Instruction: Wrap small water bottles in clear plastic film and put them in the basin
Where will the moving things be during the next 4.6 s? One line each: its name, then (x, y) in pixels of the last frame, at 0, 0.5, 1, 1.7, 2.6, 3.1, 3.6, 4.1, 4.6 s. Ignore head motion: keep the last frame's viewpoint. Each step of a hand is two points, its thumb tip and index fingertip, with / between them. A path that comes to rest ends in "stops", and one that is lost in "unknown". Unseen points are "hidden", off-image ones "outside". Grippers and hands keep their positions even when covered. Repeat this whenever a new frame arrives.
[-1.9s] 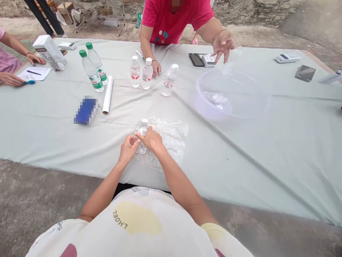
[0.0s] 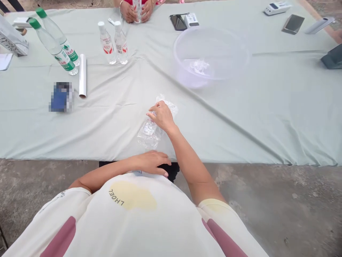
small red-label water bottle: (152, 124) (157, 125) (162, 126) (170, 136) (145, 45) (143, 49) stops
small red-label water bottle: (121, 44) (121, 44) (121, 44) (121, 44) (121, 44) (121, 44) (121, 44) (129, 79) (136, 110)
clear plastic film sheet: (156, 124) (158, 124) (163, 124) (170, 136) (145, 45) (143, 47) stops
left hand: (168, 176)/(173, 169) (143, 158)/(150, 154) (161, 135)/(150, 131) (162, 153)/(160, 139) (140, 113)/(144, 115) (139, 112)/(143, 114) (140, 112)/(143, 114) (150, 129)/(154, 125) (148, 133)/(152, 132)
right hand: (149, 114)/(148, 112) (158, 116)/(159, 115) (168, 124)/(171, 121) (182, 115)/(181, 117) (149, 15)/(146, 20) (144, 21)/(148, 11) (118, 38)/(115, 17) (129, 77)/(129, 71) (139, 87)/(140, 80)

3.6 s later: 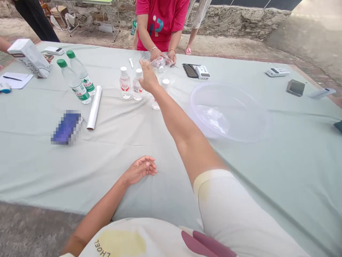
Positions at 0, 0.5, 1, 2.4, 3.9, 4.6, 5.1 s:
small red-label water bottle: (138, 85) (145, 124) (147, 163) (147, 163) (147, 163) (147, 159) (171, 194)
clear plastic film sheet: hidden hidden hidden (167, 196) (181, 189) (185, 191) (185, 194)
left hand: (151, 164)/(153, 163) (161, 187)/(165, 180) (158, 191)/(162, 188) (165, 187)/(163, 187) (163, 202)/(170, 191) (164, 210)/(168, 182) (152, 195)/(152, 177)
right hand: (138, 81)/(139, 65) (144, 123)/(145, 117) (160, 152)/(159, 137) (180, 199)/(179, 189) (202, 190)/(195, 181) (142, 167)/(149, 151) (172, 196)/(175, 189)

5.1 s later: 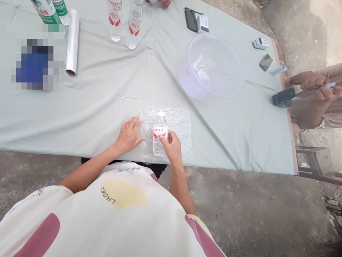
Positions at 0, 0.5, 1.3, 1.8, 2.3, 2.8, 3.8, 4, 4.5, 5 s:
small red-label water bottle: (160, 133) (151, 134) (156, 134) (169, 129) (183, 127) (192, 130) (152, 109) (149, 97) (159, 39) (159, 39)
clear plastic film sheet: (170, 133) (171, 133) (173, 137) (176, 129) (184, 123) (193, 129) (152, 109) (149, 97) (159, 39) (160, 37)
left hand: (143, 138)/(143, 124) (143, 146)/(139, 144) (149, 146)/(150, 148) (187, 159)/(179, 145) (199, 162)/(199, 156) (175, 142)/(175, 135) (125, 105)/(133, 102) (121, 94)/(141, 100) (144, 107)/(148, 105) (145, 107)/(149, 106)
right hand: (160, 135)/(161, 132) (151, 129)/(160, 119) (161, 117)/(158, 118) (179, 117)/(172, 124) (184, 124)/(180, 119) (190, 128)/(196, 124) (176, 102)/(167, 99) (160, 81)/(164, 85) (157, 22)/(166, 27) (200, 47)/(200, 51)

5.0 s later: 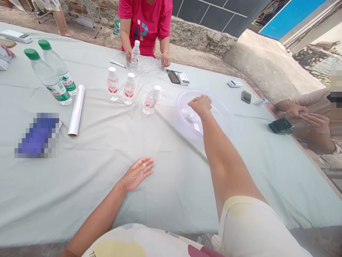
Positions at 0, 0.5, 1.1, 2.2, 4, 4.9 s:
small red-label water bottle: (129, 89) (129, 89) (129, 89) (129, 89) hidden (129, 159)
clear plastic film sheet: (190, 113) (183, 125) (137, 177) (152, 174) (146, 164) (150, 163)
left hand: (146, 164)/(150, 159) (142, 161)/(151, 161) (148, 181)/(142, 179) (124, 171)/(131, 166) (110, 163)/(112, 163) (119, 182)/(117, 180)
right hand: (188, 102)/(189, 104) (185, 143)/(182, 134) (160, 185)/(160, 179) (179, 160)/(180, 153) unknown

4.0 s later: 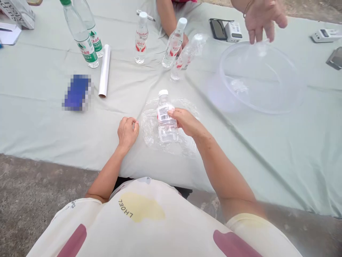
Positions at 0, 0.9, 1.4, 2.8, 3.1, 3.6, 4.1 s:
small red-label water bottle: hidden (154, 123) (154, 123) (181, 127) (179, 130) (198, 138) (207, 147)
clear plastic film sheet: (170, 127) (174, 127) (174, 130) (181, 130) (181, 135) (193, 138) (204, 145)
left hand: (135, 123)/(136, 124) (143, 139)/(141, 138) (149, 138)/(148, 137) (185, 166)/(188, 154) (184, 176)/(187, 170) (192, 149)/(188, 136) (194, 164)/(208, 150)

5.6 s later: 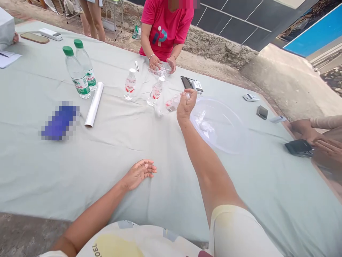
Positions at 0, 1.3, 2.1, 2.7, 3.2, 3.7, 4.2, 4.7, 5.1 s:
small red-label water bottle: (163, 70) (163, 70) (163, 70) (163, 70) (163, 70) (163, 70) (163, 70) (163, 70) (155, 102)
clear plastic film sheet: hidden (203, 121) (186, 185) (180, 222) (168, 189) (154, 174) (152, 167) (145, 166) (145, 167)
left hand: (149, 165)/(152, 164) (148, 165)/(151, 162) (172, 185)/(168, 179) (164, 191)/(161, 185) (139, 160)/(134, 166) (116, 147)/(112, 142) (131, 182)/(138, 158) (130, 186)/(137, 158) (136, 186)/(138, 158)

